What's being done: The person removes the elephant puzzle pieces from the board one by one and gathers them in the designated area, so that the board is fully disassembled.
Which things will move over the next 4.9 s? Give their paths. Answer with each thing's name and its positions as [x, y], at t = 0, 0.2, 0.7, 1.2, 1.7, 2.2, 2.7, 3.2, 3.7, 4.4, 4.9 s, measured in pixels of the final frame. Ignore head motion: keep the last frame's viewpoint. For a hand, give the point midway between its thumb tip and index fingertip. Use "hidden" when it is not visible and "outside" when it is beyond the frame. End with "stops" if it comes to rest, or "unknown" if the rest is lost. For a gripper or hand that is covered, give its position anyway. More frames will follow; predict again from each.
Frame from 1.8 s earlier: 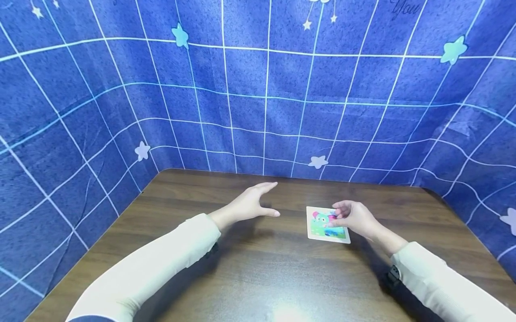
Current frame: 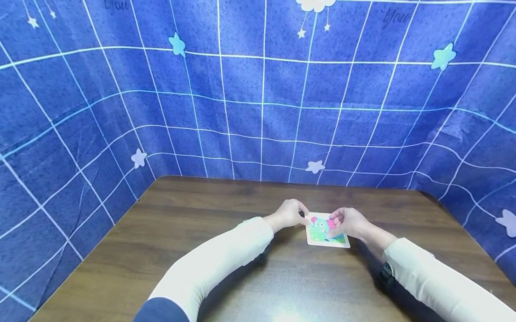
pink and white corner puzzle piece: [314, 220] [314, 220] [314, 220] [314, 219] [314, 220] [313, 219] [314, 218] [314, 218] [313, 216] [305, 210] [298, 209]
left hand: [304, 219] [304, 218] [305, 218] [304, 218] [304, 218] [304, 218] [304, 217] [304, 215] [304, 215] [296, 210] [289, 208]

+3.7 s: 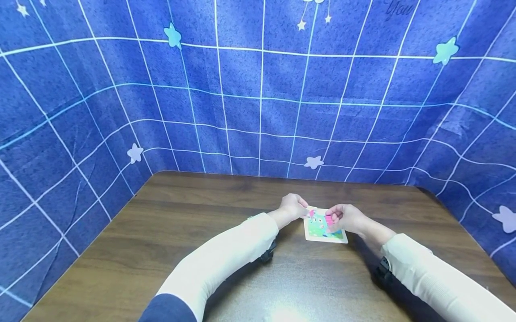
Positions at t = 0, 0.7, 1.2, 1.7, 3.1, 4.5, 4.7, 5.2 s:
pink and white corner puzzle piece: [311, 213] [304, 207] [297, 206] [290, 202] [265, 197] [239, 193] [237, 194] [234, 194]
left hand: [303, 212] [294, 207] [287, 205] [282, 201] [256, 195] [231, 193] [228, 193] [224, 195]

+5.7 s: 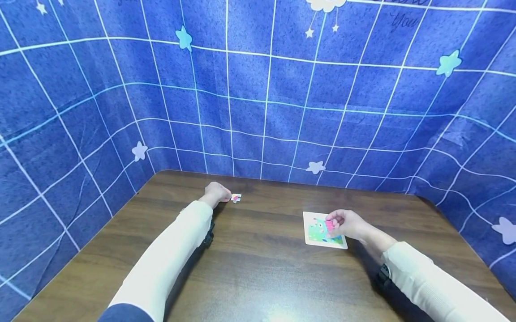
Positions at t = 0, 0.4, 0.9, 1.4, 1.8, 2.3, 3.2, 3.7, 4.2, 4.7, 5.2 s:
left hand: [223, 197] [223, 197] [223, 198] [228, 193] [241, 194] [251, 195] [271, 199] [281, 205] [295, 212] [303, 222] [304, 224]

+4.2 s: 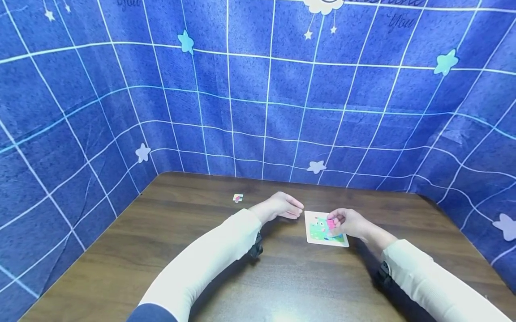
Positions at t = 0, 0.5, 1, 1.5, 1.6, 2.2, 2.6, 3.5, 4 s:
teal edge puzzle piece: [315, 227] [315, 227] [315, 227] [315, 227] [315, 226] [315, 223] [310, 219] [289, 209] [272, 202]
left hand: [296, 211] [304, 221] [305, 223] [306, 222] [306, 222] [304, 222] [301, 216] [280, 206] [263, 199]

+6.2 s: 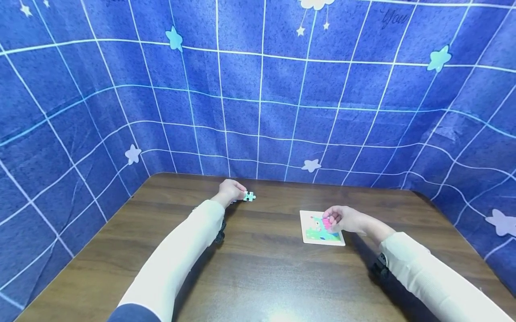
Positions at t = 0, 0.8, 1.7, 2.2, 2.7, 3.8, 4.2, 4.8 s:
left hand: [240, 195] [239, 196] [244, 194] [266, 196] [282, 209] [300, 232] stops

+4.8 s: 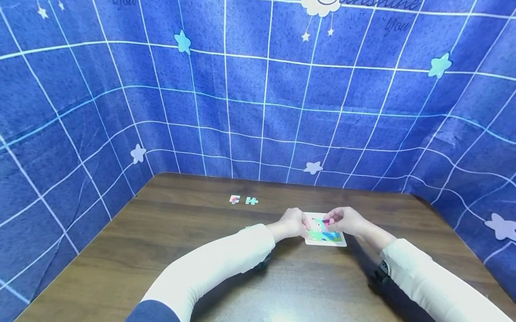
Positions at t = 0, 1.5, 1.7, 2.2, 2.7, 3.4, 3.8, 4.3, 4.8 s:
green corner puzzle piece: [314, 236] [315, 232] [315, 230] [315, 227] [305, 221] [293, 211] [282, 204] [276, 197] [274, 200]
left hand: [304, 234] [305, 232] [305, 230] [306, 226] [297, 217] [285, 208] [275, 202] [269, 195] [267, 197]

